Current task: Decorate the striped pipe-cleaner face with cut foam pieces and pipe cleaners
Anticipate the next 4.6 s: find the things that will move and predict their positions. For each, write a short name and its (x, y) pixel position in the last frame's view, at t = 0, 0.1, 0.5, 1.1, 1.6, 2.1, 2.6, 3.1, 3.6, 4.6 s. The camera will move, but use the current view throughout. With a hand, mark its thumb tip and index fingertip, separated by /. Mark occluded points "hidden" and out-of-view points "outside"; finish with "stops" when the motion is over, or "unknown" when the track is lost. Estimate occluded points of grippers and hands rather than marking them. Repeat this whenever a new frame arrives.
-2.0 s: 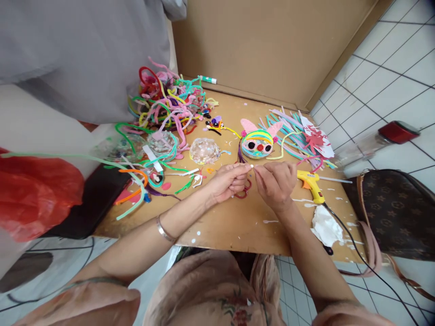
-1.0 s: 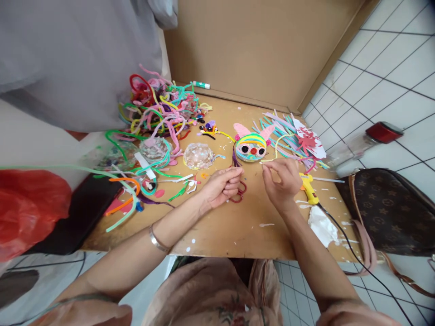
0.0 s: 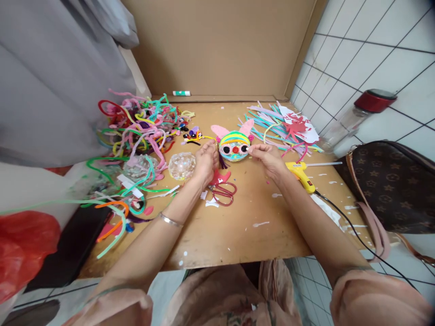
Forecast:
left hand: (217, 143)/(215, 144) (218, 143)/(216, 144) (221, 143)/(214, 150) (226, 147)/(219, 148) stops

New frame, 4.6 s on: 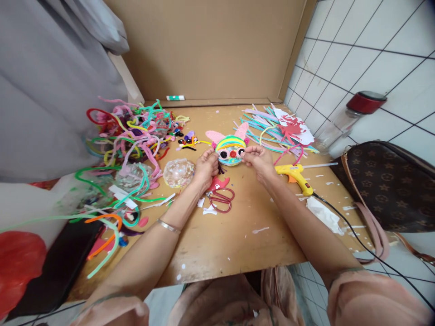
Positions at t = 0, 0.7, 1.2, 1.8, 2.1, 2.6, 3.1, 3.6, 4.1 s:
left hand: (220, 154)/(214, 153) (222, 152)/(215, 153) (221, 153)/(215, 153) (221, 153)/(215, 153) (220, 154)/(215, 153) (223, 153)/(216, 153) (222, 154)/(216, 152) (211, 152)/(208, 152) (187, 157)/(209, 152)
right hand: (241, 154)/(246, 152) (241, 152)/(246, 152) (244, 154)/(246, 152) (242, 152)/(245, 152) (244, 153)/(246, 152) (242, 154)/(248, 153) (241, 154)/(247, 153) (251, 155)/(256, 153) (216, 173)/(214, 172)

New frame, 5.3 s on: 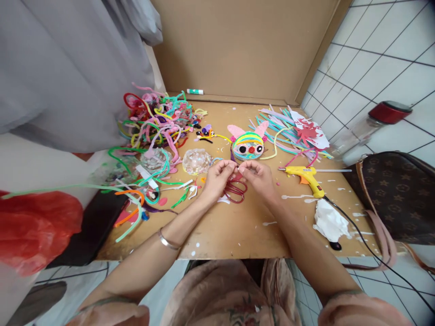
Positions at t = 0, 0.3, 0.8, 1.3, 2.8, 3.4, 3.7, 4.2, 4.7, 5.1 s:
red-handled scissors: (235, 189) (235, 189) (235, 189) (235, 189) (235, 189) (235, 189) (228, 189) (235, 164) (240, 170) (240, 170)
small white foam dot: (237, 166) (240, 167) (239, 167) (238, 167) (239, 167) (222, 152) (218, 150) (223, 152) (227, 153) (227, 154)
left hand: (239, 164)/(236, 168) (242, 167)/(238, 170) (241, 167)/(236, 172) (240, 164)/(236, 176) (239, 163)/(238, 173) (226, 153)/(223, 160) (221, 149)/(218, 156) (226, 150)/(222, 157) (227, 153)/(224, 157) (230, 154)/(225, 160)
right hand: (238, 168)/(239, 172) (240, 167)/(241, 171) (239, 168)/(239, 171) (240, 167)/(240, 171) (241, 167)/(242, 170) (233, 183)/(233, 185) (233, 192)/(230, 188) (237, 174)/(236, 158) (234, 175)/(232, 171) (232, 176)/(232, 174)

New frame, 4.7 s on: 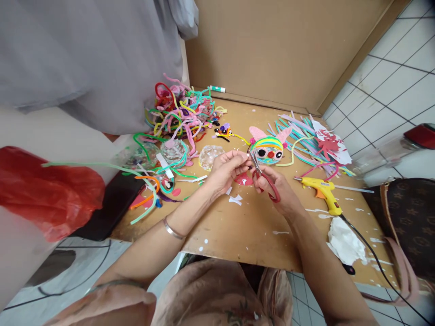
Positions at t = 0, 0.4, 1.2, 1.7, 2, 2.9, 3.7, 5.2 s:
red-handled scissors: (262, 174) (261, 174) (260, 175) (260, 175) (260, 175) (260, 175) (246, 190) (253, 194)
small white foam dot: (249, 155) (250, 157) (249, 157) (249, 158) (249, 158) (249, 158) (245, 156) (262, 172)
left hand: (250, 155)/(245, 159) (252, 157)/(246, 161) (252, 157)/(247, 163) (253, 158)/(247, 163) (252, 158)/(247, 163) (252, 159)/(248, 163) (251, 157)/(245, 163) (269, 177)/(259, 175)
right hand: (257, 179)/(251, 174) (255, 180)/(250, 177) (252, 180)/(251, 180) (250, 182)/(252, 181) (251, 181)/(252, 181) (250, 182)/(254, 181) (249, 186)/(247, 188) (264, 170)/(263, 177)

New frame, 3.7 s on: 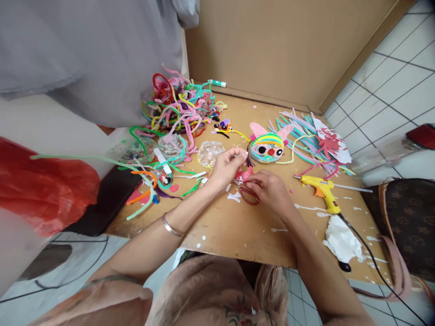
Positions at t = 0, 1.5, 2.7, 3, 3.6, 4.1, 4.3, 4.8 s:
red-handled scissors: (245, 187) (252, 191) (244, 185) (241, 201) (242, 205) stops
small white foam dot: (245, 152) (263, 169) (247, 156) (246, 154) (247, 155) (247, 157) (248, 159) (257, 171)
left hand: (251, 154)/(245, 160) (269, 174)/(259, 172) (249, 158)/(245, 156) (249, 156)/(244, 155) (247, 157)/(246, 157) (246, 160)/(247, 158) (247, 162)/(247, 160) (256, 174)/(254, 176)
right hand: (248, 183)/(246, 185) (264, 167)/(263, 174) (246, 191)/(246, 191) (245, 206)/(243, 206) (245, 188)/(243, 190) (247, 186)/(243, 189) (249, 186)/(246, 188) (256, 171)/(260, 177)

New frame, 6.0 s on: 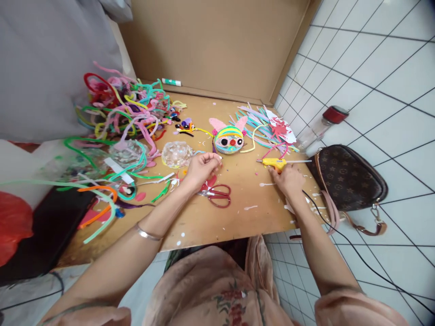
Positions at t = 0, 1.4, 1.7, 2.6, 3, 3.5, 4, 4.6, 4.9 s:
yellow hot glue gun: (277, 165) (256, 154) (254, 154) (254, 154) (256, 154) (279, 149) (280, 156) (280, 164) (280, 164)
small white foam dot: (221, 160) (219, 157) (219, 157) (219, 157) (219, 156) (219, 156) (218, 154) (220, 145) (222, 149)
left hand: (223, 161)/(220, 162) (220, 159)/(218, 160) (219, 160)/(219, 160) (220, 160)/(219, 160) (220, 158)/(219, 159) (221, 156)/(219, 158) (220, 155)/(217, 158) (220, 144)/(219, 147) (223, 148)/(220, 151)
right hand: (270, 168)/(280, 168) (249, 161)/(255, 159) (248, 162)/(254, 160) (250, 163)/(255, 160) (249, 162)/(254, 161) (269, 157)/(279, 157) unknown

